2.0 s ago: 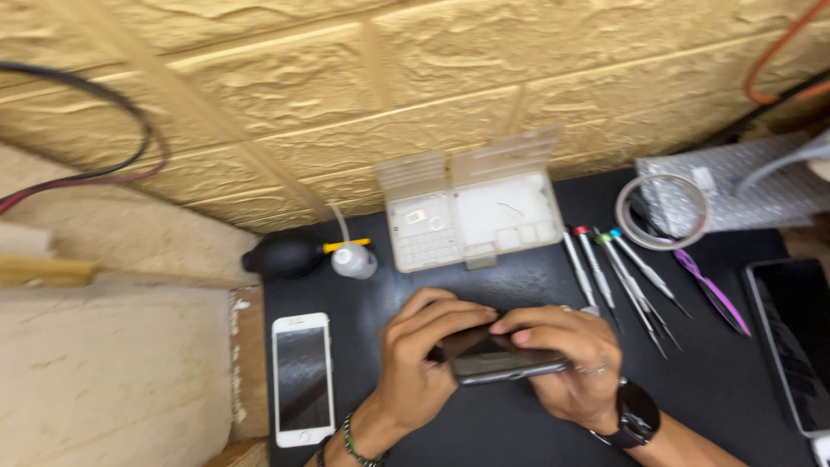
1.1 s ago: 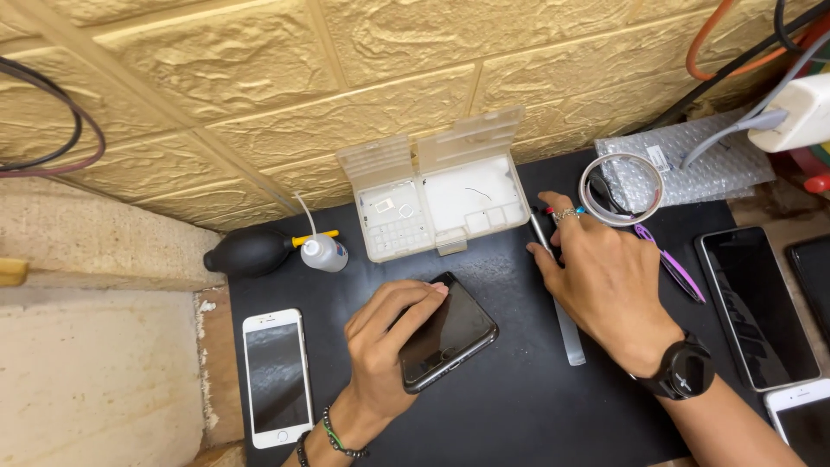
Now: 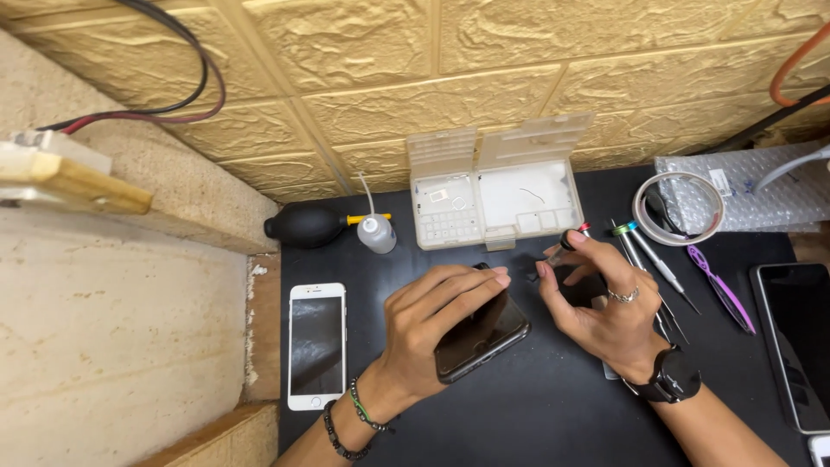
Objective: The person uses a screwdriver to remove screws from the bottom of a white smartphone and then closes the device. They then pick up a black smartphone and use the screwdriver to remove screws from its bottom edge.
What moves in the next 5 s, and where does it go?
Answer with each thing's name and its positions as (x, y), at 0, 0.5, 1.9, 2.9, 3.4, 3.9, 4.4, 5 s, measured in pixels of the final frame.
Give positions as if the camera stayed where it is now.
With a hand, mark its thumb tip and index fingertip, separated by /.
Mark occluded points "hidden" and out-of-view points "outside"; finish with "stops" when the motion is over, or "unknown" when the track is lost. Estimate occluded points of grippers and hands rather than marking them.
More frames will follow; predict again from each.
silver screwdriver with black cap: (556, 256) (635, 229) (621, 294) (606, 321) (576, 333) (572, 335) (564, 327) (573, 299)
left hand: (497, 308)/(505, 282) (494, 307)/(498, 287) (472, 333)/(494, 278) (474, 325)/(490, 278) stops
right hand: (546, 261)/(580, 239) (622, 228)/(717, 200) (605, 276)/(601, 310) (570, 331)/(581, 310) (673, 325)/(587, 309) (670, 330)/(592, 314) (552, 316)/(577, 306) (551, 302)/(562, 299)

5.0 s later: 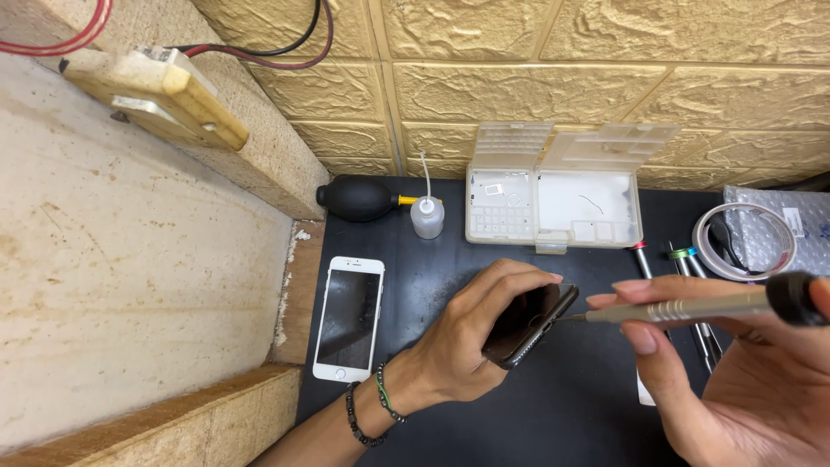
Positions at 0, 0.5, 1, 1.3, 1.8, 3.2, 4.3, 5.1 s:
silver screwdriver with black cap: (687, 309) (681, 332) (692, 305) (691, 304) (692, 314) (686, 335) (681, 331) (693, 307)
right hand: (626, 313)/(639, 312) (602, 337)/(643, 310) (625, 312)/(647, 307) (623, 309)/(642, 304) (625, 310)/(642, 316) (601, 339)/(673, 301) (614, 324)/(714, 294) (619, 311)/(645, 312)

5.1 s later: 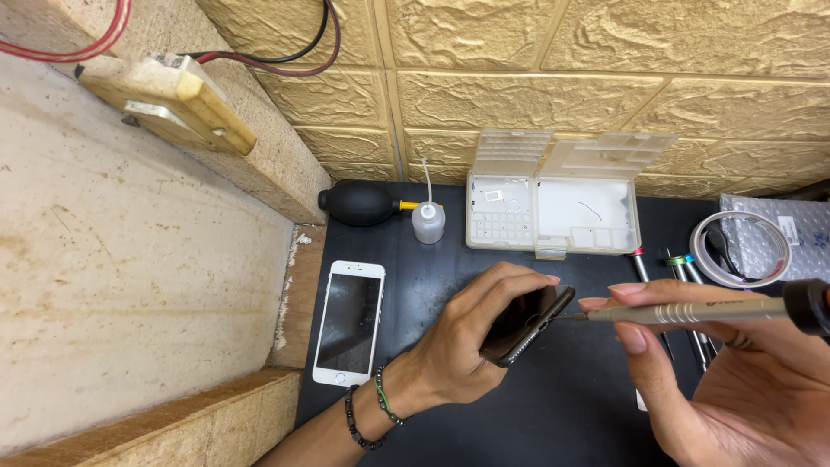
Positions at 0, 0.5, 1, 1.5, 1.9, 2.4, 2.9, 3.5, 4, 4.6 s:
black smartphone: (520, 324) (520, 324) (521, 324) (520, 323) (520, 325) (534, 350) (504, 328) stops
silver screwdriver with black cap: (693, 311) (687, 312) (681, 328) (691, 314) (695, 313) (736, 202) (664, 170) (639, 177) (631, 182) (630, 187)
left hand: (527, 319)/(553, 283) (525, 321)/(552, 284) (525, 319)/(552, 282) (526, 320)/(551, 282) (526, 323)/(552, 283) (541, 345)/(570, 302) (529, 382)/(570, 298) (548, 390)/(569, 299) (530, 381)/(562, 301) (568, 345)/(575, 300)
right hand: (619, 315)/(645, 316) (615, 316)/(637, 314) (613, 321)/(709, 294) (616, 315)/(650, 308) (620, 313)/(657, 308) (678, 214)/(775, 190) (641, 179)/(746, 139) (617, 186)/(712, 147) (611, 188)/(701, 150) (605, 195)/(696, 156)

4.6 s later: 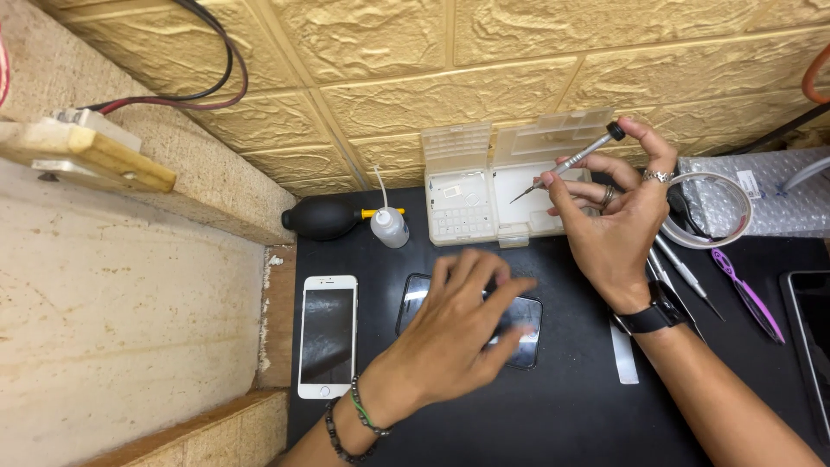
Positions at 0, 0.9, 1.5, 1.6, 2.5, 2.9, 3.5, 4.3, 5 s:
black smartphone: (469, 320) (469, 320) (469, 320) (469, 320) (467, 335) (468, 336) (470, 334) (467, 335) (471, 340)
silver screwdriver with black cap: (567, 165) (573, 166) (618, 150) (622, 150) (670, 172) (664, 280) (622, 323) (623, 329) (601, 374)
left hand: (524, 329)/(526, 283) (545, 267)/(509, 195) (525, 381)/(534, 294) (519, 381)/(529, 289) (489, 386)/(528, 304) (478, 380)/(514, 253) (468, 356)/(520, 288) (468, 353)/(518, 290) (475, 352)/(522, 294)
right hand: (546, 176)/(621, 126) (549, 178)/(630, 130) (587, 162)/(694, 123) (591, 162)/(706, 121) (629, 184)/(796, 114) (597, 299)/(637, 305) (552, 326)/(590, 329) (598, 337)/(585, 323) (527, 377)/(573, 343)

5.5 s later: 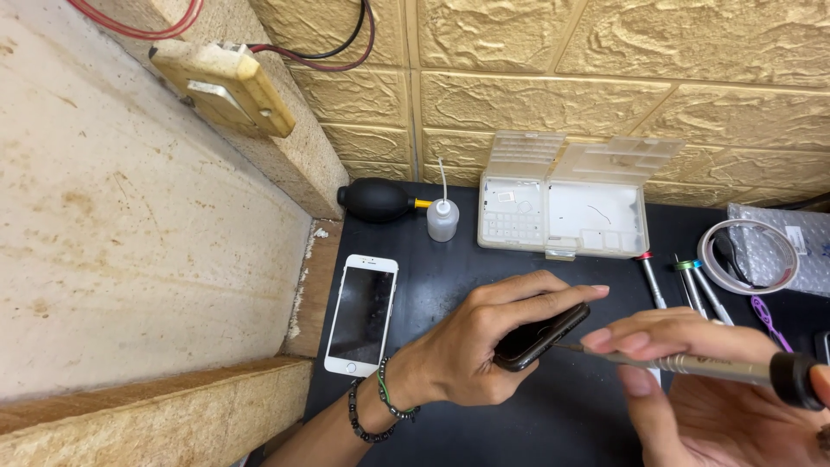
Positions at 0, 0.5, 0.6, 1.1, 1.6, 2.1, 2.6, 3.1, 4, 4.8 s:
black smartphone: (533, 335) (534, 335) (534, 335) (533, 334) (533, 334) (531, 332) (531, 332) (532, 333) (523, 317) (537, 337)
silver screwdriver with black cap: (682, 363) (682, 386) (678, 382) (681, 375) (679, 375) (681, 348) (687, 350) (684, 353) (688, 317) (613, 295)
left hand: (539, 345)/(602, 292) (539, 350)/(601, 292) (539, 350)/(603, 292) (534, 347)/(602, 293) (537, 347)/(600, 292) (534, 350)/(600, 290) (534, 349)/(600, 290) (535, 347)/(600, 290) (527, 333)/(588, 273) (540, 365)/(609, 299)
right hand: (631, 355)/(639, 350) (598, 380)/(692, 339) (600, 369)/(658, 353) (624, 363)/(632, 357) (606, 366)/(650, 347) (614, 353)/(798, 329) (611, 345)/(657, 341) (610, 344)/(654, 340) (727, 292)/(770, 247) (606, 292)/(603, 266)

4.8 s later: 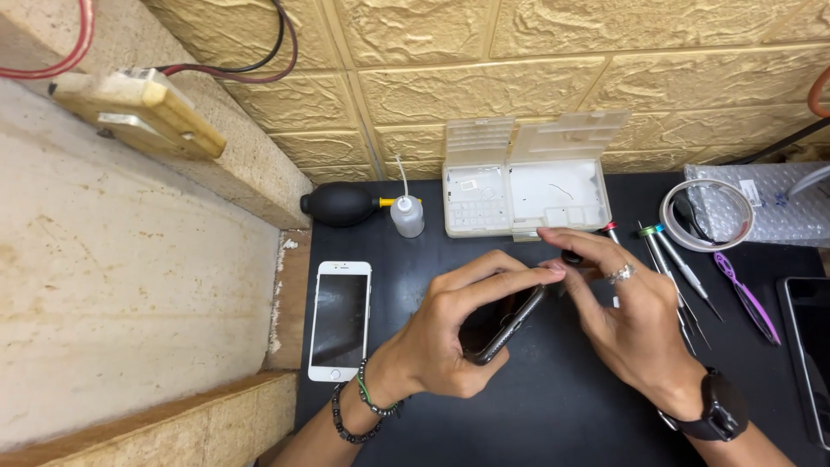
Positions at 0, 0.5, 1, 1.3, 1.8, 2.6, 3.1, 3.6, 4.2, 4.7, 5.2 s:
black smartphone: (495, 320) (488, 319) (461, 305) (457, 296) stops
silver screwdriver with black cap: (568, 270) (595, 310) (593, 310) (588, 314) (582, 307) (582, 303) (582, 303) (583, 303) (581, 299) (576, 302) (572, 302)
left hand: (501, 347)/(556, 275) (504, 334)/(543, 261) (514, 322)/(528, 244) (497, 311)/(526, 240) (497, 294)/(525, 241) (494, 296)/(523, 244) (488, 301)/(519, 241) (497, 304)/(525, 245) (503, 297)/(525, 243) (498, 293)/(524, 242) (512, 301)/(523, 240)
right hand: (562, 268)/(555, 243) (549, 330)/(547, 314) (545, 339)/(543, 328) (543, 323)/(532, 323) (539, 315)/(532, 320) (541, 317)/(538, 320) (538, 309)/(529, 311) (539, 312)/(537, 318) (539, 317)/(541, 318) (534, 310)/(534, 319) (535, 309)/(538, 322)

